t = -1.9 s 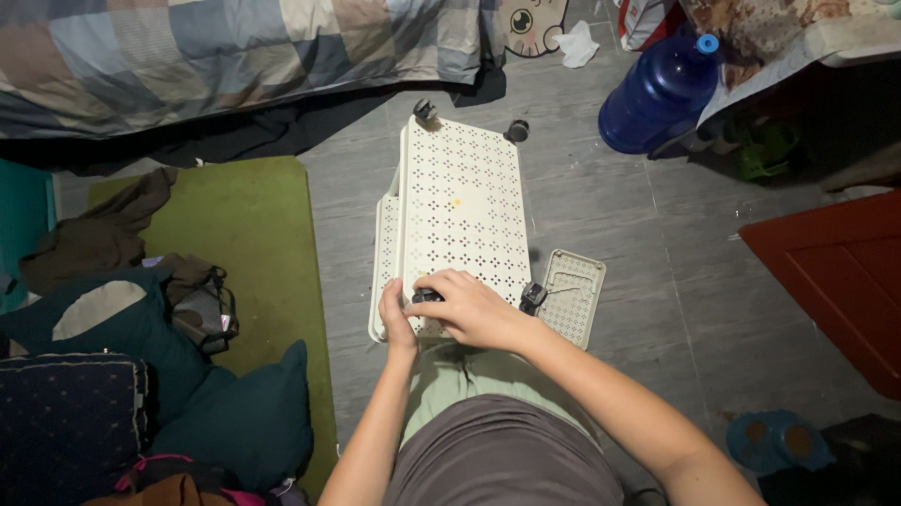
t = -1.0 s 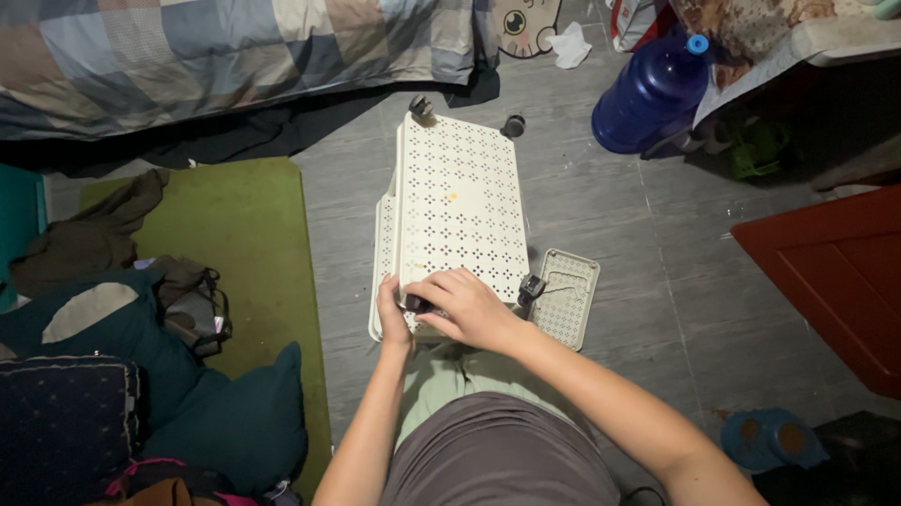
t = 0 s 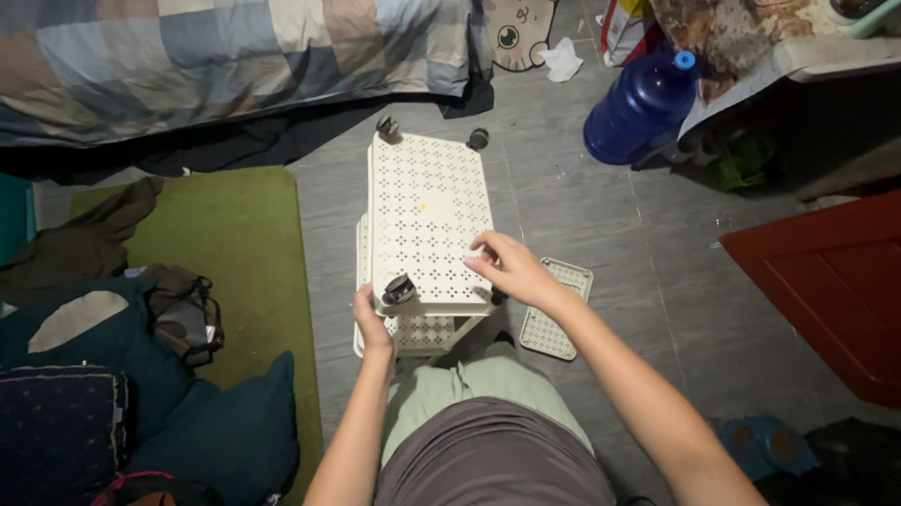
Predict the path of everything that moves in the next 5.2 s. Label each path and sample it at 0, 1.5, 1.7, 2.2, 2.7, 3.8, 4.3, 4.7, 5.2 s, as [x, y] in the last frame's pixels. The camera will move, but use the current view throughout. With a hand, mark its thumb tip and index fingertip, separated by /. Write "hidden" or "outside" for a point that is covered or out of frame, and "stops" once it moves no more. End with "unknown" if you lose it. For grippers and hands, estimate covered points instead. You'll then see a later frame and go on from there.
white plastic tiered cart: [425, 236] [473, 275] [465, 261] [450, 204] stops
black caster wheel: [498, 295] [479, 308] [514, 233] [547, 269] [519, 247] [494, 226] [493, 221] [493, 216] [503, 215]
black caster wheel: [400, 290] [411, 259] [423, 185] hidden hidden hidden hidden hidden hidden
left hand: [364, 289]/[380, 280] [423, 313]/[439, 321] [429, 296]/[439, 302] [412, 317]/[419, 323] [425, 262]/[427, 266] [437, 223]/[414, 203] [435, 219]/[414, 200] [433, 216]/[413, 195] [428, 220]/[408, 205]
right hand: [467, 263]/[474, 252] [476, 326]/[473, 305] [504, 245]/[512, 227] [534, 274]/[537, 268] [512, 263]/[514, 244] [491, 246]/[501, 221] [490, 240]/[505, 217] [491, 238]/[504, 218] [496, 228]/[517, 214]

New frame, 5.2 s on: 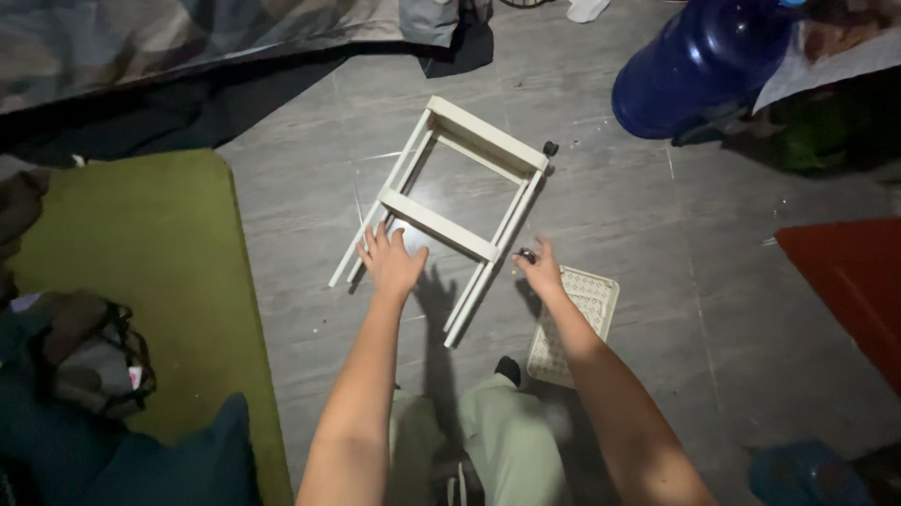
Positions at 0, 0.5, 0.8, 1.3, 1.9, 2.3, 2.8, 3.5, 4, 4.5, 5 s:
white plastic tiered cart: [443, 208] [443, 208] [443, 208] [445, 202] [451, 213] [433, 202] [447, 218] [479, 179] [447, 221] [427, 274] [441, 285]
black caster wheel: [527, 256] [537, 245] [529, 244] hidden hidden hidden hidden hidden [611, 312] [502, 454] [483, 462]
black caster wheel: hidden hidden hidden hidden hidden [354, 42] [354, 41] [295, 92] [268, 181] [397, 217] [409, 224]
left hand: [425, 250]/[399, 230] [401, 239]/[372, 215] [383, 217]/[356, 203] [358, 240]/[331, 233] [353, 253]/[356, 260] [328, 293]/[340, 295] [314, 331]/[334, 329] [291, 212]/[332, 202] [301, 279]/[332, 261] [383, 327]/[400, 315] [392, 341]/[412, 330]
right hand: [510, 252]/[534, 230] [528, 245]/[540, 230] [532, 237]/[525, 230] [504, 230]/[501, 227] [517, 232]/[520, 230] [521, 221]/[524, 227] [599, 204]/[587, 209] [614, 241]/[618, 219] [607, 320]/[599, 295] [488, 477]/[491, 435] [475, 474]/[472, 438]

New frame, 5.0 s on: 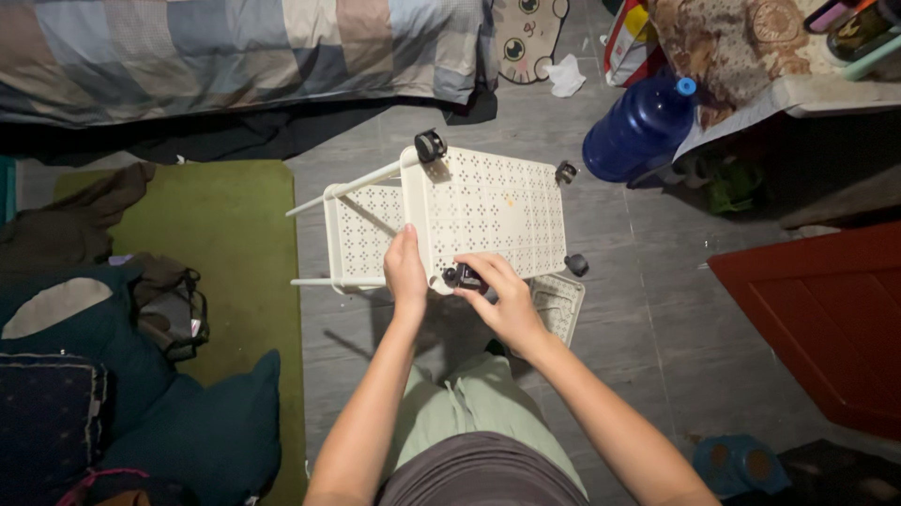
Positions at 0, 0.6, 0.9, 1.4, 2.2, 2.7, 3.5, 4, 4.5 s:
white plastic tiered cart: [443, 228] [440, 227] [433, 227] [444, 223] [440, 228] [432, 226] [430, 229] stops
black caster wheel: [466, 278] [454, 279] [458, 277] [461, 282] [457, 286] [455, 293] [473, 288] [445, 287] [453, 289]
black caster wheel: [429, 145] [437, 142] [447, 143] [448, 158] [440, 161] [442, 170] [457, 169] [426, 162] [430, 167]
right hand: [460, 291]/[460, 257] [454, 296]/[448, 264] [454, 290]/[456, 256] [452, 295]/[460, 260] [469, 311]/[455, 279] [451, 303]/[455, 285] [469, 301]/[467, 272] [469, 278]/[479, 254] outside

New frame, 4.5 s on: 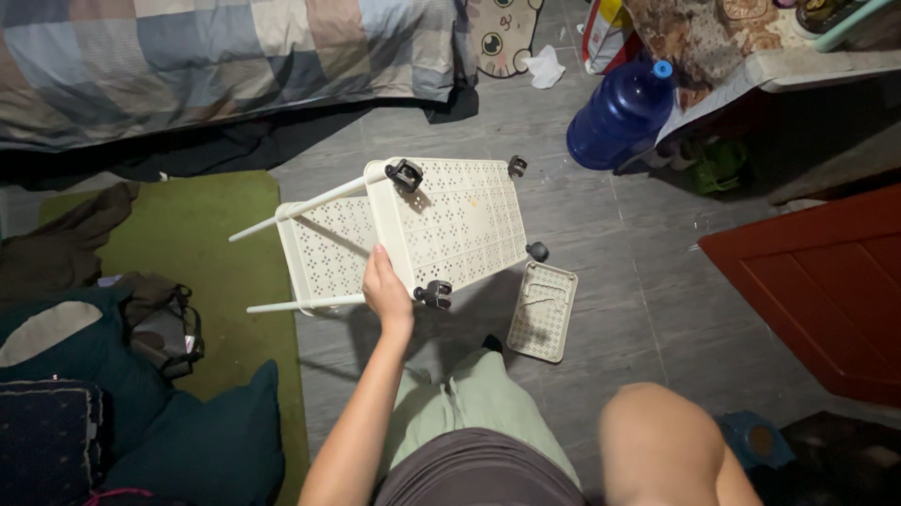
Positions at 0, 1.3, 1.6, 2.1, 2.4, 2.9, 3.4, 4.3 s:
white plastic tiered cart: [405, 239] [409, 244] [400, 254] [411, 256] [411, 243] [399, 243] [408, 289] [404, 272]
black caster wheel: [436, 295] [423, 290] [453, 266] [448, 277] [451, 280] [461, 260] [450, 277] [428, 271]
black caster wheel: [405, 176] [396, 175] [419, 171] [422, 178] [430, 173] [432, 159] [425, 195] [411, 181]
left hand: [376, 249]/[389, 248] [377, 245]/[393, 247] [424, 256]/[415, 238] [432, 270]/[419, 248] [436, 272]/[422, 244] [439, 266]/[418, 239] [434, 287]/[412, 267] [411, 282]/[410, 280]
right hand: outside [420, 309]/[419, 273] [436, 265]/[438, 256] [443, 301]/[439, 259] [455, 299]/[448, 267] [448, 275]/[459, 245] [437, 295]/[441, 264] [444, 294]/[419, 263]

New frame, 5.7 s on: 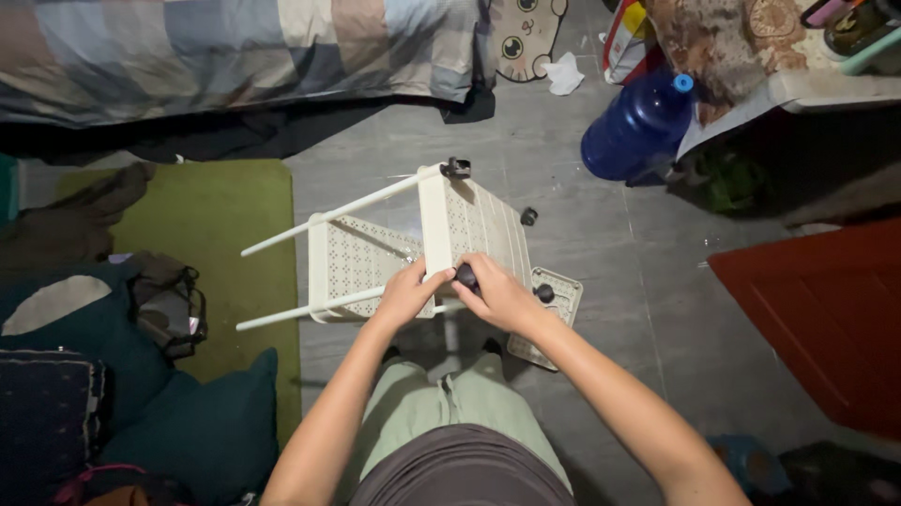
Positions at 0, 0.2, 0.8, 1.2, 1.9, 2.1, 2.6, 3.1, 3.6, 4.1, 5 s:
white plastic tiered cart: [411, 256] [411, 257] [409, 268] [405, 275] [404, 301] [402, 305] [398, 302] [401, 294] [378, 309] [357, 362] [370, 337]
black caster wheel: [466, 277] [470, 276] [467, 277] [481, 283] [471, 292] [464, 296] [461, 314] [464, 304] [469, 314] [476, 331] [462, 322]
black caster wheel: [456, 169] [454, 168] [458, 175] [485, 196] [467, 217] [459, 217] [454, 218] [460, 211] [459, 229] [422, 253] [435, 230]
left hand: [448, 274]/[442, 263] [450, 276]/[444, 263] [451, 273]/[450, 265] [457, 284]/[453, 277] [449, 299]/[447, 299] [444, 302]/[442, 303] [443, 308]/[440, 306] [449, 304]/[443, 298] [456, 325]/[450, 306] [422, 376]/[434, 347] [438, 342]/[435, 326]
right hand: [457, 289]/[460, 264] [458, 282]/[463, 267] [477, 291]/[460, 258] [462, 284]/[468, 283] [462, 301]/[464, 279] [461, 313]/[459, 282] [460, 305]/[463, 302] [459, 321]/[460, 291] [462, 325]/[465, 304] [474, 333]/[473, 313] [460, 326]/[458, 315]

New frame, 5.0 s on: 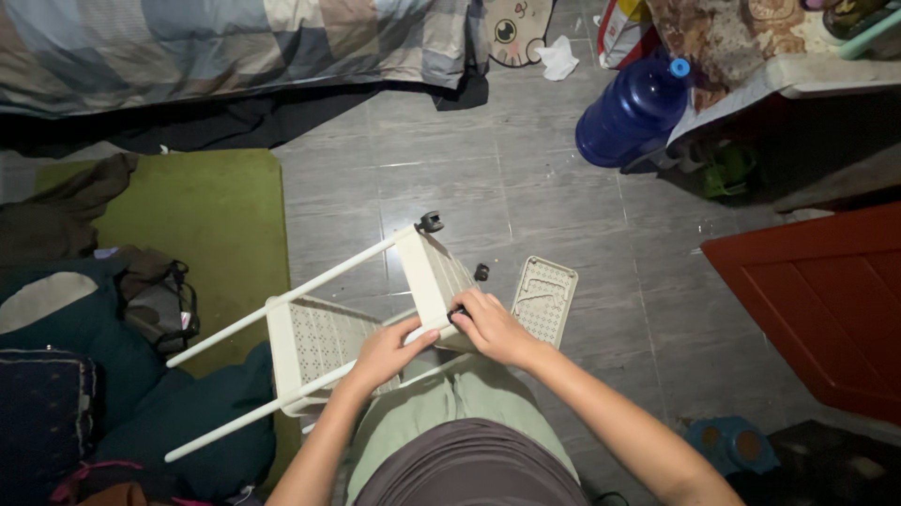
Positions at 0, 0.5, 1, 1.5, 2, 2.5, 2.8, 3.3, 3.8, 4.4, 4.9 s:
white plastic tiered cart: [366, 330] [360, 329] [359, 310] [370, 292] [377, 279] [393, 280] [400, 281] [391, 274] [393, 256] [411, 251] [429, 238]
black caster wheel: [459, 315] [465, 307] [471, 299] [481, 278] [507, 290] [527, 311] [530, 314] [518, 278] [533, 271] [554, 275] hidden
black caster wheel: [431, 222] [434, 225] [440, 207] [445, 181] [487, 196] [514, 219] [520, 225] [488, 212] [506, 199] [530, 208] hidden
left hand: [435, 335]/[431, 319] [439, 337]/[437, 320] [448, 320]/[443, 302] [457, 296]/[449, 280] [467, 304]/[463, 293] [497, 316]/[491, 299] [500, 317]/[498, 299] [412, 341]/[409, 338] [287, 342]/[297, 353] [345, 318]/[357, 320] [356, 299]/[355, 292]
right hand: [457, 319]/[455, 308] [455, 319]/[459, 314] [461, 304]/[464, 294] [483, 257]/[477, 251] [404, 279]/[402, 253] [380, 327]/[377, 277] [393, 316]/[382, 301] [427, 281]/[419, 270] [432, 265]/[435, 257] [482, 259]/[480, 246] [514, 272]/[510, 259]

